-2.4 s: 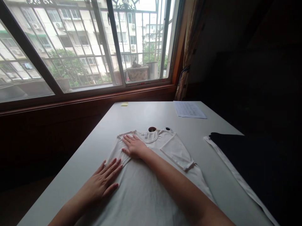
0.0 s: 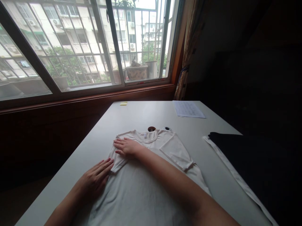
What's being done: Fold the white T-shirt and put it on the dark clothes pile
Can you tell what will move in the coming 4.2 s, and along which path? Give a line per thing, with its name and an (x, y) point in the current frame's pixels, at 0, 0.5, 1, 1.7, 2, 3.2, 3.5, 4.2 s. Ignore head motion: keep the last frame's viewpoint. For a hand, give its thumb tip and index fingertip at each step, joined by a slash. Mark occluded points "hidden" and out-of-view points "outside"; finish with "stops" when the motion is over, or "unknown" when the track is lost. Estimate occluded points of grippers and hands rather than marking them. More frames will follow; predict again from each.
white T-shirt: (148, 190) (147, 189) (147, 191) (151, 190) (149, 182) (147, 161) (148, 162) (149, 169)
left hand: (105, 176)/(116, 165) (107, 182)/(119, 173) (105, 173)/(113, 167) (117, 139)/(115, 132) (118, 133)/(118, 130) (121, 122)/(121, 120) (122, 121)/(120, 119) (135, 131)/(136, 131)
right hand: (116, 152)/(113, 146) (117, 144)/(116, 137) (131, 134)/(128, 131) (174, 134)/(173, 129) (176, 130)/(174, 127) (175, 120)/(174, 118) (176, 124)/(175, 121) (184, 143)/(186, 143)

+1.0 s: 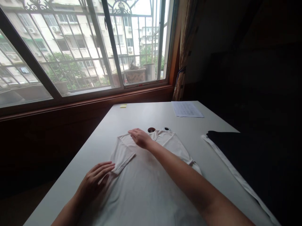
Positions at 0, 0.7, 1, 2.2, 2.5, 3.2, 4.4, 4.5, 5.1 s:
white T-shirt: (149, 190) (153, 189) (150, 182) (148, 163) (149, 163) (150, 170) (149, 165) stops
left hand: (107, 174)/(115, 168) (118, 140)/(116, 134) (118, 135)/(118, 132) (122, 124)/(121, 122) (122, 124)/(121, 121) (135, 132)/(136, 132) (173, 140)/(175, 140) (175, 140)/(175, 140) (172, 125)/(170, 122)
right hand: (131, 136)/(128, 133) (174, 134)/(172, 129) (175, 130)/(173, 127) (174, 121)/(173, 118) (175, 125)/(174, 121) (183, 142)/(185, 142) (184, 139)/(183, 139) stops

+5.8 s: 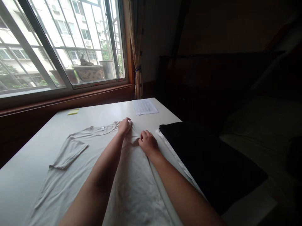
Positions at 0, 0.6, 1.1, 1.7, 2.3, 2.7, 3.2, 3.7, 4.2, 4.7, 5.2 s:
white T-shirt: (107, 176) (107, 176) (106, 174) (107, 175) (105, 179) (102, 189) (105, 192) (103, 196) (101, 200) (99, 194) (108, 180)
left hand: (131, 122)/(130, 120) (134, 129)/(135, 124) (132, 131)/(135, 127) (135, 132)/(137, 125) (155, 210)/(159, 180) outside outside outside outside outside outside
right hand: (142, 138)/(140, 138) (142, 140)/(139, 142) (139, 144)/(132, 141) (141, 147)/(136, 150) (154, 133)/(150, 132) (150, 136)/(146, 135) (146, 138)/(142, 136) (142, 163)/(140, 151) (140, 209)/(138, 199) (134, 154)/(133, 151) (133, 145)/(133, 141)

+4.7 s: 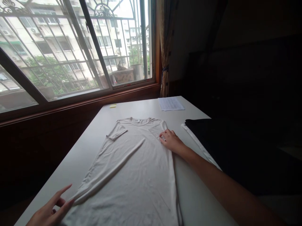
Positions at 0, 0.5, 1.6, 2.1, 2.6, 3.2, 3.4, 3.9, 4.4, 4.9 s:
white T-shirt: (134, 161) (137, 157) (134, 159) (127, 166) (125, 164) (138, 166) (138, 167) (140, 166) (138, 163) (137, 160)
left hand: (70, 196)/(70, 185) (89, 165)/(90, 160) (100, 148)/(102, 141) (83, 165)/(86, 155) (84, 160)/(87, 152) (85, 178)/(95, 172) (86, 176)/(92, 169) (87, 146)/(84, 141) (73, 159)/(69, 155) (68, 174)/(67, 166)
right hand: (161, 139)/(160, 137) (160, 133)/(159, 130) (149, 132)/(148, 126) (137, 134)/(133, 128) (139, 211)/(137, 199) (176, 172)/(177, 177) (186, 155)/(183, 153) (197, 165)/(200, 167) (183, 129)/(184, 128) (173, 129)/(177, 120)

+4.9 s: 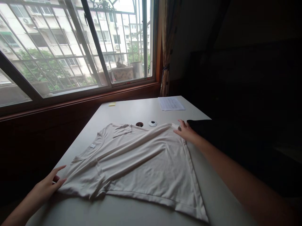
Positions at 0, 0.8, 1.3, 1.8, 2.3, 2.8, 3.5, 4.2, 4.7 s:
white T-shirt: (138, 161) (140, 164) (139, 164) (135, 163) (135, 161) (136, 159) (135, 153) stops
left hand: (65, 175)/(64, 167) (109, 140)/(110, 135) (98, 139)/(98, 134) (93, 140)/(95, 136) (100, 127)/(98, 126) (102, 126)/(99, 128) unknown
right hand: (174, 130)/(179, 120) (202, 217)/(198, 219) (204, 212)/(198, 212) (191, 174)/(188, 173) (169, 124)/(169, 123) (172, 124)/(174, 124) (170, 114)/(169, 115) (138, 128)/(140, 123) (156, 125)/(160, 120)

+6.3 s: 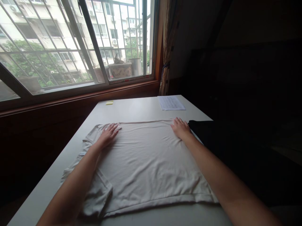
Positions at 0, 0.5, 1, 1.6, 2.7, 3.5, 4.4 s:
left hand: (118, 132)/(119, 126) (109, 185)/(115, 170) (109, 193)/(114, 175) (95, 201)/(101, 182) unknown
right hand: (172, 125)/(174, 120) (157, 174)/(153, 158) (189, 178)/(182, 161) (198, 188)/(190, 173) (230, 202)/(222, 195) (228, 200)/(219, 191) (228, 200)/(219, 192)

